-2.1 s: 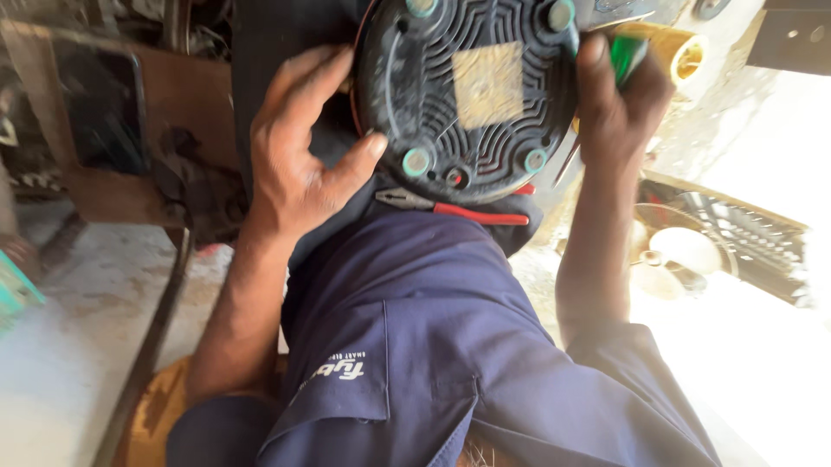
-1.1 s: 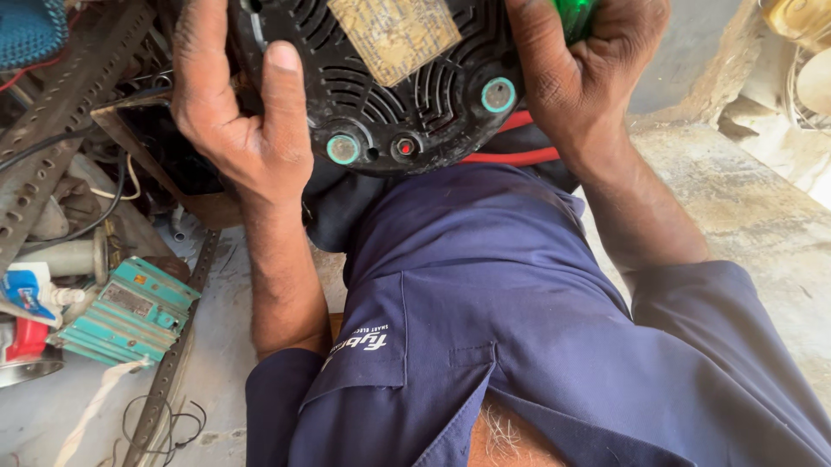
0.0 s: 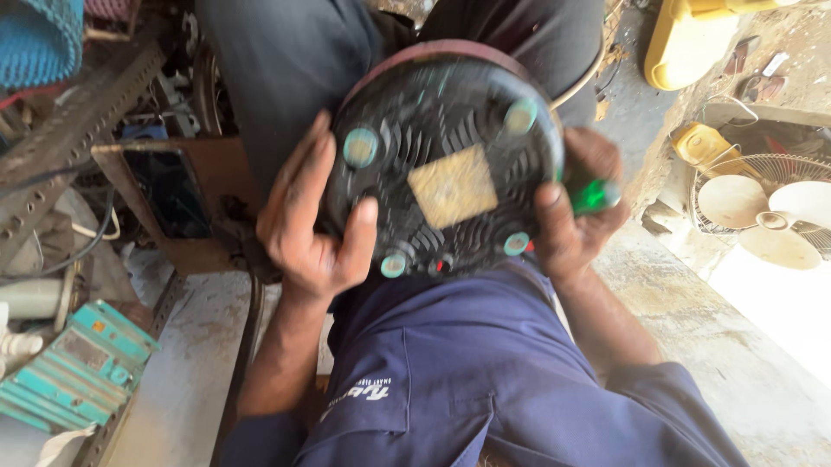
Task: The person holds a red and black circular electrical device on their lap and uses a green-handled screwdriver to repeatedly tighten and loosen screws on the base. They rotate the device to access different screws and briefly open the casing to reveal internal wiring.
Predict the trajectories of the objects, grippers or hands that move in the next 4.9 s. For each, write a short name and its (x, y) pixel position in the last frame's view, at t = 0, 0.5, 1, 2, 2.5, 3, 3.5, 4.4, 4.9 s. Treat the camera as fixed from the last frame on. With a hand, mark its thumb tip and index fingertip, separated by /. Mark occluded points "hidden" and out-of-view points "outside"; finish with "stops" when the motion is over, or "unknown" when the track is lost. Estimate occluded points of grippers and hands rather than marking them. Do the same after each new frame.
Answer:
red and black mixer grinder base: (448, 162) (433, 190) (435, 192) (454, 194) (444, 199) (445, 198) (442, 198) (448, 200) (427, 202)
green-handled screwdriver: (588, 197) (566, 270) (564, 257) (683, 194) (752, 267) (678, 260) (598, 251) (597, 227) hidden
left hand: (363, 198)/(323, 137) (349, 244)/(307, 194) (351, 217)/(311, 166) (389, 217)/(332, 172) (386, 213)/(327, 169) (388, 213)/(328, 168) (386, 215)/(327, 167) (387, 213)/(336, 167) (378, 210)/(330, 161)
right hand: (547, 192)/(567, 142) (515, 267)/(553, 207) (515, 241)/(554, 187) (647, 180)/(664, 125) (819, 321)/(757, 215) (673, 292)/(682, 189) (552, 294)/(700, 198) (507, 235)/(607, 191) (528, 255)/(590, 269)

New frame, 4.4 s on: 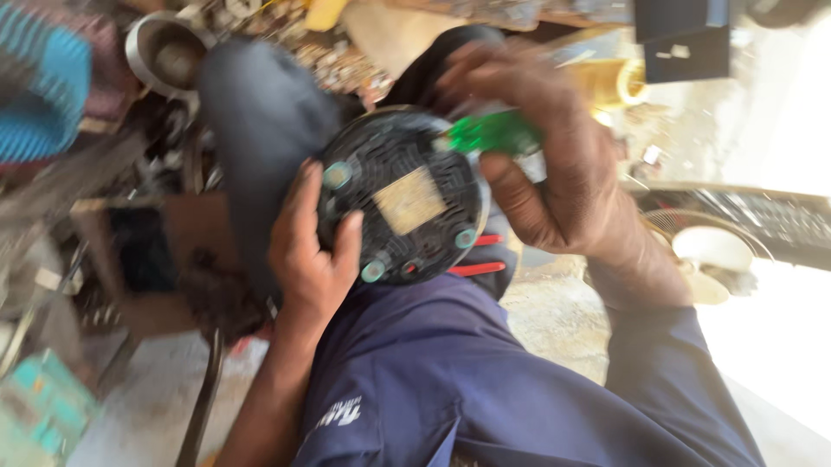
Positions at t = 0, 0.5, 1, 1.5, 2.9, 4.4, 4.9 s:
red and black mixer grinder base: (403, 195) (386, 206) (394, 189) (389, 200) (398, 183) hidden hidden
green-handled screwdriver: (493, 132) hidden hidden hidden (469, 83) hidden hidden
left hand: (353, 210)/(312, 167) (346, 212)/(307, 167) (356, 160)/(332, 112) (358, 133)/(347, 101) (359, 136)/(345, 107) unknown
right hand: (443, 165)/(487, 89) (460, 180)/(486, 131) (462, 138)/(465, 82) (441, 160)/(464, 92) (471, 120)/(504, 54) (496, 126)/(534, 62) (553, 164)/(593, 91)

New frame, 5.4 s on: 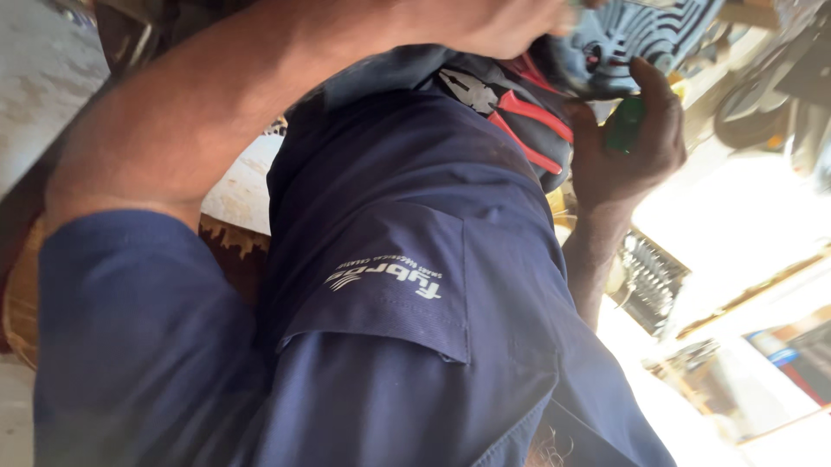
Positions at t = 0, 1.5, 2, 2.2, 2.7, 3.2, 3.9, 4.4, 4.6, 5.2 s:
red and black mixer grinder base: (623, 39) (617, 25) (613, 25) (610, 28) outside outside outside outside outside outside
green-handled screwdriver: (625, 125) (646, 114) (647, 112) (644, 113) (719, 114) outside outside outside outside outside
left hand: (573, 21)/(557, 20) outside outside outside (561, 25)/outside (596, 27)/outside (579, 40)/outside (582, 31)/outside (595, 35)/outside (609, 56)/(650, 9)
right hand: (572, 99)/(638, 67) (592, 85)/(645, 57) (594, 87)/(642, 58) (592, 90)/(632, 64) (673, 100)/(723, 67) outside outside (755, 137)/outside (812, 56)/outside (803, 196)/outside

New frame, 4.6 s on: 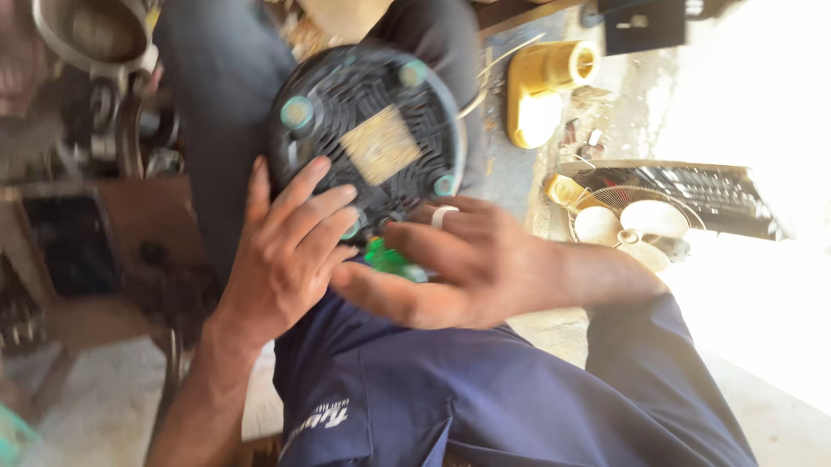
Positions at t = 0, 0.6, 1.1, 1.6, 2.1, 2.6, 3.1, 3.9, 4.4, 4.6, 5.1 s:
red and black mixer grinder base: (370, 143) (393, 145) (400, 150) (388, 149) (373, 147) (379, 149) (374, 170) (370, 165) (367, 157) (367, 148) (367, 163)
green-handled screwdriver: (387, 257) (432, 291) (418, 292) (413, 291) (407, 290) (402, 289) (419, 269) (410, 267) (387, 267) (384, 278) (376, 308)
left hand: (350, 247)/(352, 216) (363, 253)/(366, 216) (381, 268)/(368, 218) (359, 253)/(352, 217) (350, 248)/(341, 216) (345, 254)/(349, 225) (350, 246)/(348, 228) (353, 248)/(348, 227) (341, 242)/(345, 222) (342, 240)/(344, 219) (298, 150)/(260, 107)
right hand: (370, 287)/(332, 276) (441, 326)/(402, 315) (430, 319)/(399, 317) (405, 312)/(363, 298) (404, 313)/(386, 299) (420, 323)/(372, 309) (381, 305)/(363, 277) (374, 293)/(359, 268) (354, 275)/(350, 261) (363, 290)/(364, 289) (367, 317)/(356, 325)

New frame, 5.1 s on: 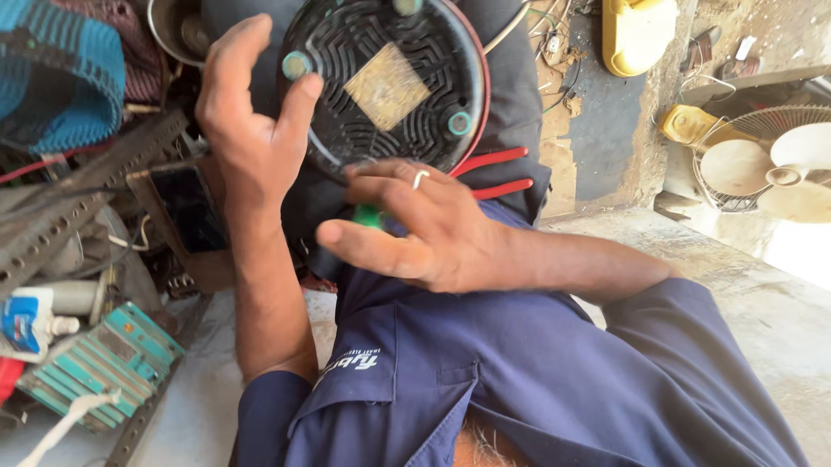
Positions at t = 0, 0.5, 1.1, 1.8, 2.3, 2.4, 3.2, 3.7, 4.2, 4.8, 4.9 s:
red and black mixer grinder base: (386, 86) (379, 90) (386, 86) (397, 88) (400, 86) (400, 81) (389, 100) (403, 107) (389, 106) (398, 98) (402, 96)
green-handled screwdriver: (367, 218) (361, 217) (496, 170) (497, 58) (506, 49) (512, 51) (512, 106) (511, 95) (495, 91) (504, 69) (505, 61)
left hand: (314, 80)/(270, 39) (312, 60)/(281, 23) (315, 58)/(288, 19) (334, 64)/(306, 17) (344, 64)/(314, 7) (344, 62)/(312, 4) (318, 115)/(319, 73) (324, 90)/(319, 48) (346, 118)/(302, 52) (369, 86)/(336, 16) (374, 77)/(344, 6)
right hand: (371, 233)/(332, 226) (351, 231)/(324, 239) (479, 221)/(486, 142) (454, 74)/(486, 36) (469, 64)/(492, 48) (469, 62)/(490, 47) (471, 117)/(487, 68) (472, 88)/(488, 52) (451, 84)/(466, 44) (451, 71)/(468, 33) (455, 67)/(472, 33)

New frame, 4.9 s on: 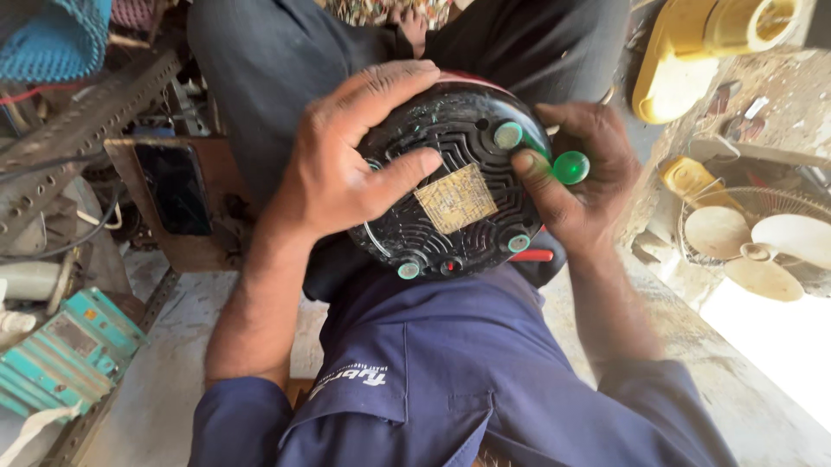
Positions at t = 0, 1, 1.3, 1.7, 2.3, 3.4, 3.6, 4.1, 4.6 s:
red and black mixer grinder base: (452, 178) (451, 191) (446, 192) (443, 188) (444, 187) (444, 188) (442, 160) (461, 184) (453, 158)
green-handled screwdriver: (569, 167) (554, 227) (560, 299) (577, 332) (588, 330) (603, 350) (595, 304) (585, 215) (594, 132)
left hand: (428, 157)/(417, 76) (421, 178)/(411, 117) (422, 274)/(402, 218) (421, 323)/(415, 271) (432, 321)/(430, 275) (428, 284)/(417, 235) (436, 271)/(427, 209) (433, 158)/(420, 94) (439, 95)/(438, 29)
right hand: (515, 157)/(542, 122) (513, 220)/(549, 160) (508, 277)/(546, 216) (519, 311)/(552, 272) (534, 312)/(561, 268) (575, 297)/(573, 260) (541, 278)/(572, 233) (540, 181)/(584, 126) (528, 137)/(567, 70)

